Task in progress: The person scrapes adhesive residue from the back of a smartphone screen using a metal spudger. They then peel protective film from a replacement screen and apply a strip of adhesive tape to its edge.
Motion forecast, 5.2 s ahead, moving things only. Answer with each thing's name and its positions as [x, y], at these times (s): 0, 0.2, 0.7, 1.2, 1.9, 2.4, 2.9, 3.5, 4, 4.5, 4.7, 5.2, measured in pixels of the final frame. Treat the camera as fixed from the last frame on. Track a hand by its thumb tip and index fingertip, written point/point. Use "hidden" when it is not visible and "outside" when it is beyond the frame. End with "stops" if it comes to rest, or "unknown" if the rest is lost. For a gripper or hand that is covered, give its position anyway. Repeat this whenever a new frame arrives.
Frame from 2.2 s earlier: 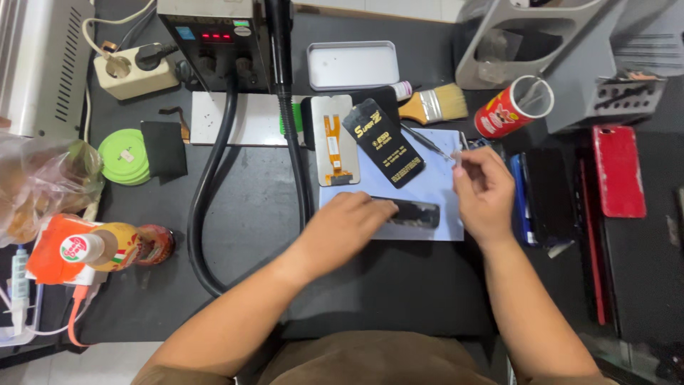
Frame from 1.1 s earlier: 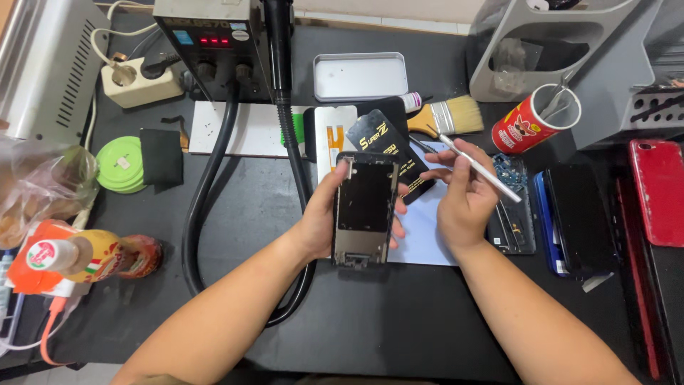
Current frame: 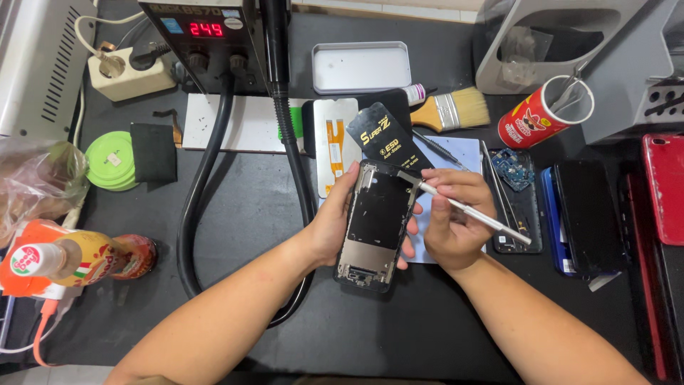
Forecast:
silver metal scraper knife: [466, 209] [464, 209] [464, 210] [461, 210] [466, 209] [472, 194] [464, 207] [463, 209] [462, 210] [458, 213] [458, 214] [461, 221]
left hand: [354, 161]/[419, 207] [356, 164]/[421, 210] [355, 164]/[420, 212] [355, 164]/[419, 217] [352, 162]/[419, 214] [353, 161]/[416, 214] [353, 162]/[417, 212] [353, 164]/[416, 214] [354, 166]/[419, 215] [353, 164]/[417, 216] [355, 167]/[417, 218] [359, 167]/[421, 220]
right hand: [435, 197]/[445, 188] [432, 195]/[443, 188] [433, 197]/[443, 188] [427, 194]/[438, 189] [435, 199]/[446, 188] [442, 186]/[448, 181] [434, 195]/[443, 185] [432, 197]/[442, 189] [432, 198]/[441, 190] [427, 197]/[436, 190] [426, 196]/[435, 190] [431, 213]/[443, 198]

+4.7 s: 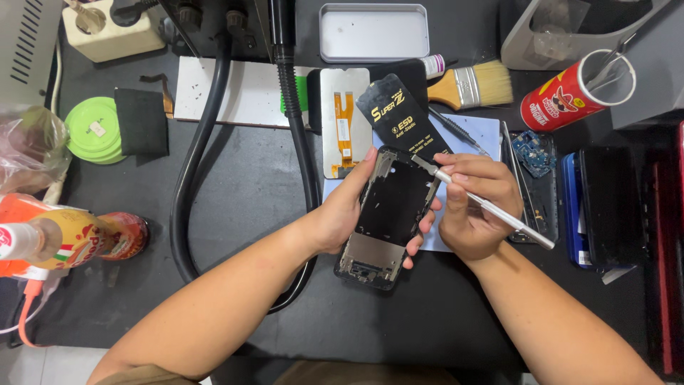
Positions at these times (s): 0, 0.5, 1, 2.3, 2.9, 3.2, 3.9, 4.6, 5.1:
left hand: [369, 146]/[435, 205] [374, 147]/[439, 208] [371, 146]/[438, 207] [383, 156]/[436, 198] [391, 162]/[430, 208] [391, 156]/[433, 212] [386, 156]/[433, 196] [377, 148]/[436, 193] [371, 142]/[438, 202]
right hand: [449, 181]/[459, 176] [453, 201]/[467, 184] [455, 193]/[467, 180] [435, 185]/[481, 183] [426, 170]/[459, 197] [437, 166]/[472, 187] [425, 179]/[472, 182] [438, 171]/[469, 195] [471, 161]/[486, 182]

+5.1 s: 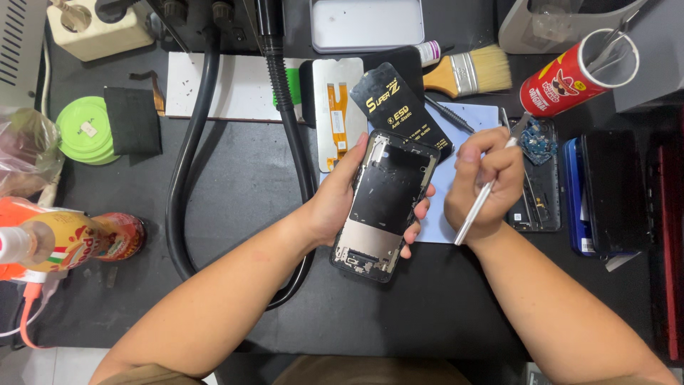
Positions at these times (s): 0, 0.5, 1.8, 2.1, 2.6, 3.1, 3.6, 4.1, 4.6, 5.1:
silver metal scraper knife: [489, 182] [497, 171] [468, 192] [466, 192] [463, 193] [463, 192] [461, 193] [459, 193] [458, 198] [458, 199]
left hand: [361, 129]/[432, 190] [364, 135]/[432, 192] [368, 138]/[426, 179] [368, 139]/[425, 181] [372, 142]/[428, 183] [375, 143]/[428, 184] [380, 148]/[427, 192] [382, 150]/[428, 199] [382, 152]/[424, 205] [381, 155]/[423, 208]
right hand: [465, 146]/[481, 166] [493, 139]/[498, 122] [424, 165]/[439, 162] [422, 166]/[437, 163] [418, 169]/[432, 165] [417, 168]/[432, 166] [416, 174]/[432, 169] [414, 174]/[429, 169] [409, 179]/[425, 174] [408, 179]/[425, 174]

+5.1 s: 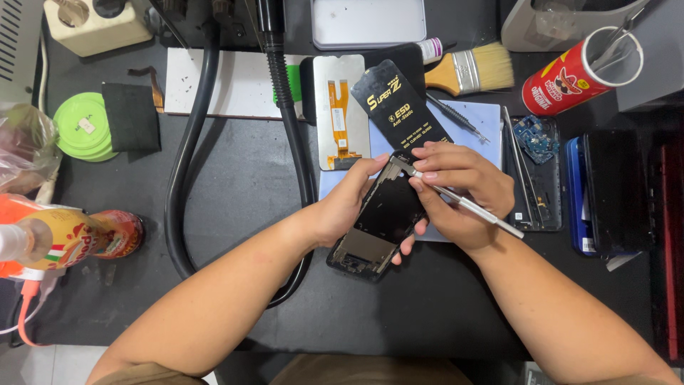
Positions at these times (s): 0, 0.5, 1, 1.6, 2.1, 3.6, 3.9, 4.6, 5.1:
silver metal scraper knife: [460, 198] [456, 203] [456, 204] [457, 204] [457, 203] [448, 205] [446, 207] [445, 211] [438, 214]
right hand: [410, 178]/[427, 173] [406, 183]/[423, 178] [409, 181]/[428, 174] [409, 182]/[427, 175] [409, 180]/[426, 173] [408, 182]/[423, 178] [405, 184]/[419, 180] [407, 185]/[423, 182] [400, 189]/[414, 186]

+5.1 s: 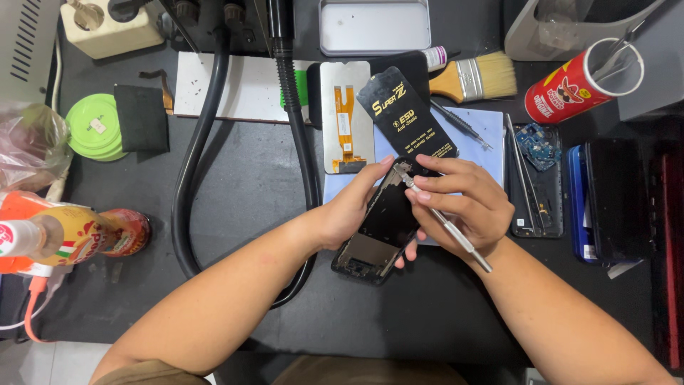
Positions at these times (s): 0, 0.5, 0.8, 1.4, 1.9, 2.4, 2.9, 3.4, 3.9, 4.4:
black smartphone frame: [385, 220] [384, 221] [385, 215] [388, 209] [384, 197] [380, 194] [377, 190] stops
silver metal scraper knife: [444, 219] [441, 222] [435, 226] [420, 245] [416, 256] [409, 263] [411, 262] [410, 261] [410, 264] [410, 269]
left hand: [386, 154]/[427, 214] [384, 155]/[424, 217] [380, 151]/[430, 192] [372, 145]/[423, 174] [356, 133]/[420, 161] [353, 127]/[417, 154] [344, 124]/[407, 149] [346, 124]/[408, 146] [348, 126]/[412, 149] [342, 124]/[408, 145]
right hand: [406, 193]/[420, 191] [401, 197]/[414, 192] [398, 198]/[409, 198] [381, 223]/[390, 221] [371, 239]/[381, 234] [368, 251]/[375, 246] [368, 255]/[373, 250] [367, 252]/[374, 247] stops

